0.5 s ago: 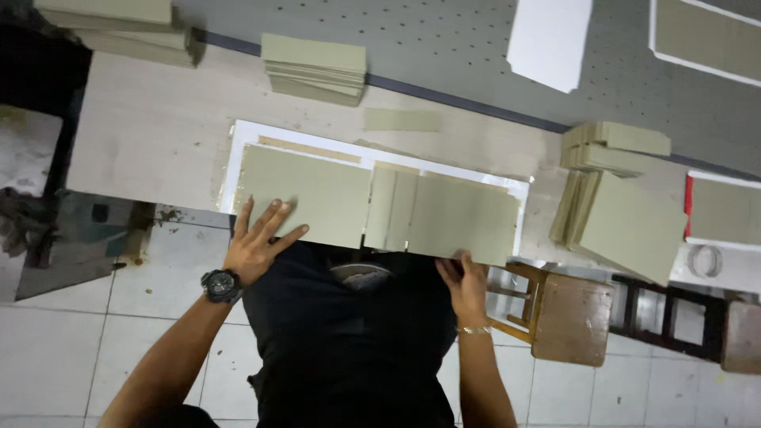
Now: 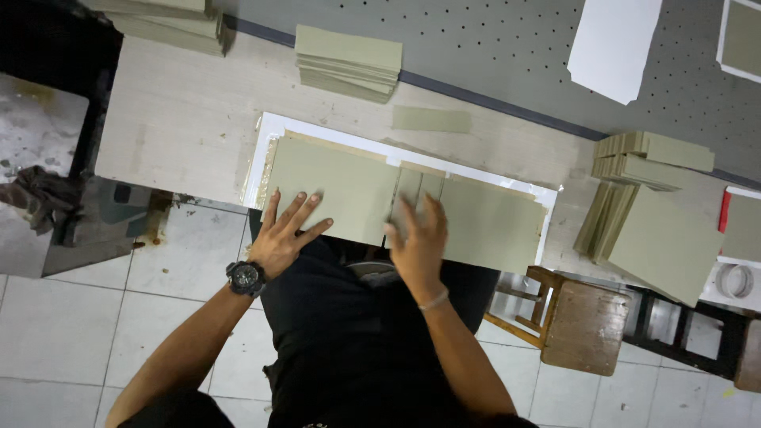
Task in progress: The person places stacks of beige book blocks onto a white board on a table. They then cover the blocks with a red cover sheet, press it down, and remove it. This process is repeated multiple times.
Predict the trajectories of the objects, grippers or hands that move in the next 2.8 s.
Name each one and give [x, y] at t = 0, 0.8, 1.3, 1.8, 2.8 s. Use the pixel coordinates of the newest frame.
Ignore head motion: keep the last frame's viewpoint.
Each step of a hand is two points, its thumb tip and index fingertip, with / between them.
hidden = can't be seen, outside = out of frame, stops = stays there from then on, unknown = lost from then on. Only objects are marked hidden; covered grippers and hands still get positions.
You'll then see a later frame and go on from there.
left hand: [306, 227]/[333, 218] [365, 197]/[374, 182] [388, 179]/[389, 149] [383, 178]/[381, 146] [381, 171]/[372, 138]
right hand: [388, 224]/[403, 200] [457, 213]/[478, 190] [458, 209]/[482, 185] [418, 39]/outside [348, 0]/outside

